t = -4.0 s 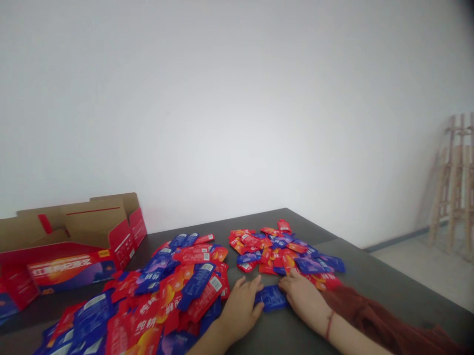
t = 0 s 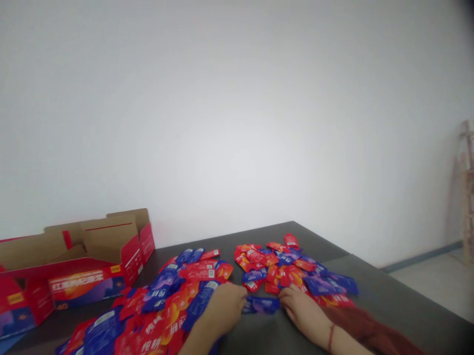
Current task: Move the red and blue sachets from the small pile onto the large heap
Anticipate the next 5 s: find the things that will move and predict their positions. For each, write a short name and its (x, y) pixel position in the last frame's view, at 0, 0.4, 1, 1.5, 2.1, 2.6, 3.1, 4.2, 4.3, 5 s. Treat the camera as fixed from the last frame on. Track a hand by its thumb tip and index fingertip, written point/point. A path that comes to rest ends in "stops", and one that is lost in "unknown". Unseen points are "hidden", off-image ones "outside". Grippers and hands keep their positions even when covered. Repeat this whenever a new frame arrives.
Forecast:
blue sachet: (261, 306) (199, 287) (197, 292) stops
blue sachet: (255, 275) (255, 275) (248, 276) (272, 312) (263, 317) (265, 313) (264, 312) (263, 319) (265, 319) (272, 314)
brown cloth: (367, 330) (371, 335) (368, 329) (400, 346) (380, 338) (377, 341) (375, 341) (373, 341) (375, 342) (380, 340)
left hand: (242, 301)/(242, 310) (182, 283)/(188, 279) (270, 275)/(271, 277) (255, 289)/(254, 289) (249, 315)/(254, 306) (255, 310)/(259, 309) (252, 308)/(259, 298) (255, 319)/(264, 311) (253, 318)/(265, 311) (253, 315)/(264, 308)
right hand: (286, 304)/(280, 312) (282, 305)/(277, 314) (283, 316)/(272, 324) (294, 296)/(286, 304) (281, 322)/(275, 339) (270, 320)/(264, 335) (272, 312)/(261, 315) (273, 323)/(265, 335) (277, 316)/(270, 327) (286, 303)/(282, 310)

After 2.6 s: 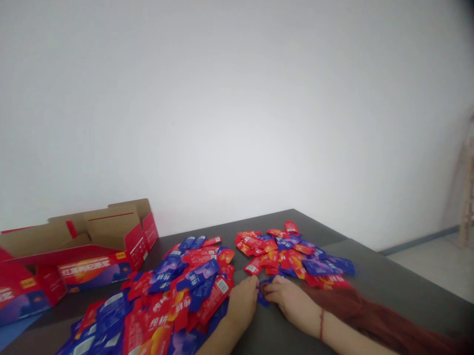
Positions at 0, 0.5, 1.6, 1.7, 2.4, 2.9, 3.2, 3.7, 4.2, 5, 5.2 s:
blue sachet: (264, 293) (264, 292) (263, 298) (265, 298) (271, 293) (268, 298) (272, 294) (270, 292) (271, 291) (274, 292) (274, 294)
left hand: (255, 291)/(259, 290) (253, 289)/(259, 280) (255, 298)/(264, 291) (254, 297)/(265, 291) (253, 295)/(264, 289) (258, 291)/(265, 291) (256, 293)/(264, 292) (259, 289)/(264, 291) (259, 290)/(263, 293) (274, 317)/(266, 289) (274, 314)/(266, 293)
right hand: (270, 299)/(264, 312) (271, 292)/(261, 295) (272, 301)/(265, 311) (276, 296)/(269, 305) (285, 284)/(281, 290) (279, 297)/(273, 302) (286, 292)/(275, 289) (279, 307)/(270, 314) (271, 316)/(265, 330) (289, 283)/(278, 279) (291, 289)/(279, 289)

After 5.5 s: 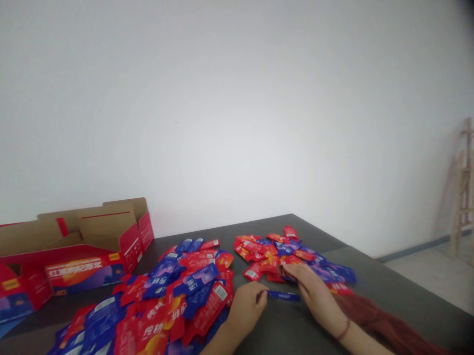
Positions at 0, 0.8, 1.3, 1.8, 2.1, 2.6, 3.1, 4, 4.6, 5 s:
blue sachet: (282, 295) (274, 306) (271, 297) (266, 292) (262, 298) (269, 291) (273, 287) (265, 296) (266, 294) (271, 292)
brown cloth: (381, 323) (372, 322) (377, 324) (369, 323) (364, 323) (368, 323) (362, 323) (365, 322) (377, 327) (378, 324)
left hand: (264, 294)/(269, 298) (253, 296)/(258, 293) (249, 297)/(258, 293) (248, 297)/(257, 288) (247, 302)/(257, 290) (249, 303)/(257, 295) (249, 300)/(261, 297) (261, 302)/(262, 291) (257, 302)/(261, 296) (263, 302)/(260, 299)
right hand: (298, 281)/(282, 270) (285, 291)/(273, 292) (283, 286)/(277, 288) unknown

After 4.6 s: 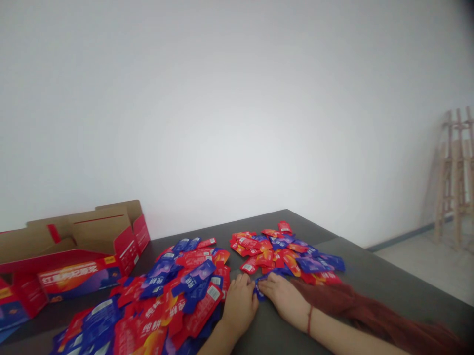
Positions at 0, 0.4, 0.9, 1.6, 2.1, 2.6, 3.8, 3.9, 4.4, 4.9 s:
blue sachet: (261, 288) (266, 285) (274, 286) (201, 269) (197, 271) stops
red sachet: (251, 266) (251, 266) (251, 266) (251, 266) (251, 264) (286, 310) (263, 285) (260, 286) (270, 286) (264, 289)
brown cloth: (363, 311) (363, 307) (368, 310) (363, 308) (355, 305) (373, 310) (359, 308) (351, 305) (365, 306) (359, 306)
left hand: (253, 295)/(257, 290) (258, 295)/(256, 292) (267, 295)/(272, 273) (208, 274)/(213, 258) (256, 273)/(255, 268) (278, 314)/(280, 292) (248, 296)/(255, 284) (248, 294)/(255, 284) (255, 298)/(257, 290) (250, 305)/(252, 272)
right hand: (264, 292)/(256, 292) (274, 299)/(262, 301) (280, 281)/(267, 286) (277, 284)/(273, 297) (282, 288)/(270, 294) (288, 272)/(278, 273) (269, 285)/(262, 287) (264, 285)/(258, 288) (288, 286)/(277, 279) (275, 279)/(268, 277)

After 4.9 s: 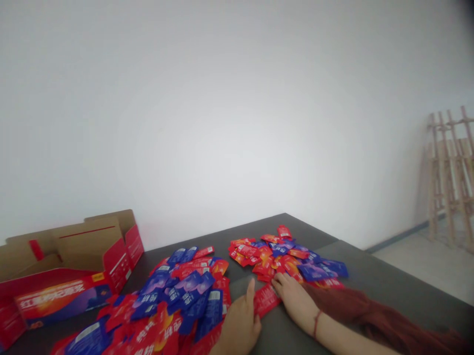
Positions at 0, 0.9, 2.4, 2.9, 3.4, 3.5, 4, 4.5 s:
brown cloth: (366, 314) (354, 315) (352, 313) (351, 312) (356, 312) (354, 312) (356, 310) (366, 313)
left hand: (252, 319)/(253, 282) (249, 315)/(251, 274) (249, 316)/(250, 280) (249, 315)/(250, 282) (258, 317)/(254, 280) (260, 318)/(254, 280) (262, 317)/(255, 280) (256, 309)/(261, 285)
right hand: (278, 288)/(269, 285) (261, 306)/(252, 309) (264, 305)/(258, 312) (259, 306)/(254, 315) (267, 297)/(260, 303) (261, 307)/(254, 314) (269, 294)/(263, 302) (283, 283)/(272, 284)

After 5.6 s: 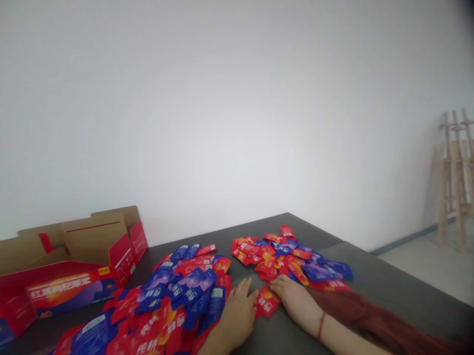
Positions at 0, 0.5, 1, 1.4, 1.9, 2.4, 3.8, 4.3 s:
red sachet: (267, 302) (263, 304) (271, 294) (280, 296) (229, 298) hidden hidden hidden
red sachet: hidden hidden hidden (267, 263) (267, 263) (267, 263) (271, 294) (262, 296)
brown cloth: (369, 317) (353, 312) (354, 311) (374, 314) (374, 315) (371, 316) (370, 315) (364, 316)
left hand: (252, 310)/(260, 292) (253, 305)/(260, 291) (252, 303)/(260, 292) (276, 310)/(280, 302) (263, 296)/(265, 295) (241, 280)/(240, 277) (259, 298)/(257, 292) (259, 301)/(261, 282)
right hand: (276, 293)/(266, 294) (269, 303)/(257, 306) (269, 308)/(256, 307) (287, 282)/(276, 282) (281, 285)/(272, 287) (277, 288)/(268, 290) (285, 283)/(269, 275) (267, 294)/(263, 297)

